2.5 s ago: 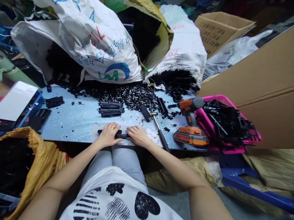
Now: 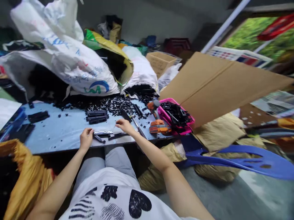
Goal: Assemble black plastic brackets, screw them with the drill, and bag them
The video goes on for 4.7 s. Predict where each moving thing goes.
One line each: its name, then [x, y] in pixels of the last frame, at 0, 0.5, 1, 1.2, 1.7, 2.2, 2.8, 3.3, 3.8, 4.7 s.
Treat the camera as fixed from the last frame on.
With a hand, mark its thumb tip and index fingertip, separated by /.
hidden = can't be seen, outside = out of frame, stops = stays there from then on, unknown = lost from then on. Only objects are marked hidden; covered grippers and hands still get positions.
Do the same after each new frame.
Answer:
black folding plastic bracket: [104, 135] [104, 136] [104, 136] [106, 136] [113, 138] [109, 135] [109, 132] [113, 140] [121, 142] [92, 124]
black folding plastic bracket: [125, 116] [125, 116] [125, 116] [125, 116] [125, 116] [125, 116] [125, 116] [125, 116] [125, 116] [108, 133]
left hand: [93, 130]/[92, 130] [93, 130]/[93, 129] [94, 134]/[96, 131] [100, 135]/[100, 130] [110, 139]/[107, 131] [104, 127]/[101, 134] [104, 126]/[99, 132] [106, 134]/[102, 139] [116, 145]/[116, 135] unknown
right hand: [116, 124]/[115, 123] [111, 131]/[110, 130] [114, 136]/[110, 131] [115, 138]/[112, 131] [117, 137]/[122, 134] [115, 136]/[121, 133] [108, 135]/[108, 128] [118, 135]/[122, 134] [110, 124]/[109, 119] [115, 132]/[116, 128]

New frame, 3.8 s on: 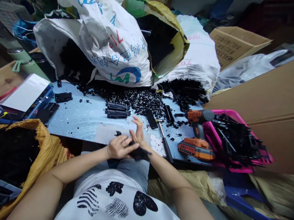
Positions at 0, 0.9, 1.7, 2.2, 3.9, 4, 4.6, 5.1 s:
black folding plastic bracket: [138, 153] [109, 118] stops
black folding plastic bracket: [151, 119] [125, 136] [131, 135] [127, 131] [123, 134] [123, 135] [125, 137] [118, 134]
short black plastic arm: hidden hidden [121, 132] [123, 131] [116, 138] [115, 139] hidden hidden
long black plastic arm: hidden hidden hidden hidden hidden hidden [164, 100] [137, 138]
right hand: [130, 130]/[131, 122] [133, 138]/[135, 133] [130, 128]/[129, 121] [126, 132]/[126, 121] [156, 80]/[160, 80] [157, 82]/[163, 82] [160, 107]/[161, 109] [140, 139]/[137, 134]

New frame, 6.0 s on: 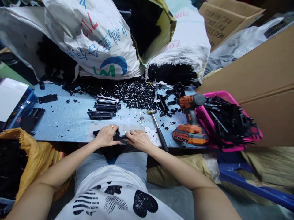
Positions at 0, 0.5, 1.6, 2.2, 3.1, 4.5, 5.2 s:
black folding plastic bracket: [113, 134] [112, 134] [111, 133] [111, 133] [111, 133] [122, 173] [98, 121]
left hand: [122, 142]/[119, 129] [120, 139]/[117, 128] [77, 100]/[77, 99] [94, 126]/[94, 122] [100, 134]/[102, 129] [107, 186]/[122, 156] [107, 125]/[103, 113]
right hand: [126, 139]/[128, 135] [125, 137]/[128, 134] [127, 124]/[127, 121] [125, 97]/[125, 94] [122, 128]/[123, 129] [125, 143]/[113, 134] [96, 104]/[101, 98]

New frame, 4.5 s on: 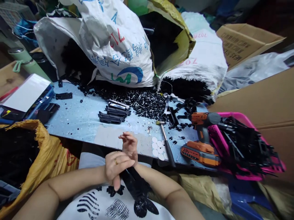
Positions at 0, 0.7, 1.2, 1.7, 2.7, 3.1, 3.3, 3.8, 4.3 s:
black folding plastic bracket: [133, 182] [107, 124] stops
black folding plastic bracket: hidden hidden hidden [155, 88] [127, 129] [130, 132] [127, 134] [128, 140] [123, 137]
short black plastic arm: hidden hidden hidden [93, 91] [120, 130] [122, 132] hidden hidden hidden
left hand: [118, 194]/[134, 165] [115, 129]/[113, 117] [89, 88]/[88, 89] [95, 94]/[90, 86] [119, 132]/[121, 126] [121, 135]/[124, 127] [120, 134]/[123, 124] [121, 140]/[127, 132] [118, 136]/[123, 133]
right hand: [136, 151]/[125, 140] [108, 107]/[113, 102] [118, 106]/[118, 104] [153, 90]/[153, 90] [129, 133]/[126, 126] [128, 137]/[125, 126] [127, 138]/[126, 125] [167, 112]/[168, 108] [174, 99]/[171, 101]

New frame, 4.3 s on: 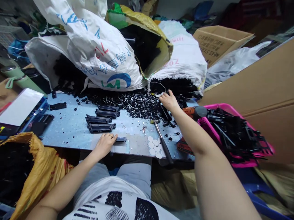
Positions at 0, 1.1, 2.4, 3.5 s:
black folding plastic bracket: [118, 140] [115, 142] [121, 140] [130, 142]
long black plastic arm: hidden [127, 145] [141, 147] [137, 145]
left hand: [112, 140]/[118, 136] [124, 149]/[121, 141] [109, 134]/[110, 130] [129, 145]/[123, 138]
right hand: [162, 98]/[160, 100] [130, 147]/[131, 142] [135, 122]/[134, 121] [135, 147]/[143, 145]

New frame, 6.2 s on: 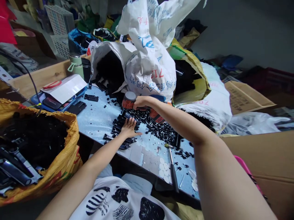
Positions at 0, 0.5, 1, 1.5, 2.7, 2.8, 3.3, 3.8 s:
orange cordless drill: hidden [140, 113] [135, 118] [136, 129] [164, 123] [165, 122] [162, 125] [159, 130]
left hand: [142, 133]/[136, 121] [141, 136]/[134, 125] [137, 147]/[130, 131] [137, 148]/[131, 132] [133, 126]/[132, 119] [132, 125]/[132, 119] [131, 125]/[132, 119] [131, 140]/[128, 131]

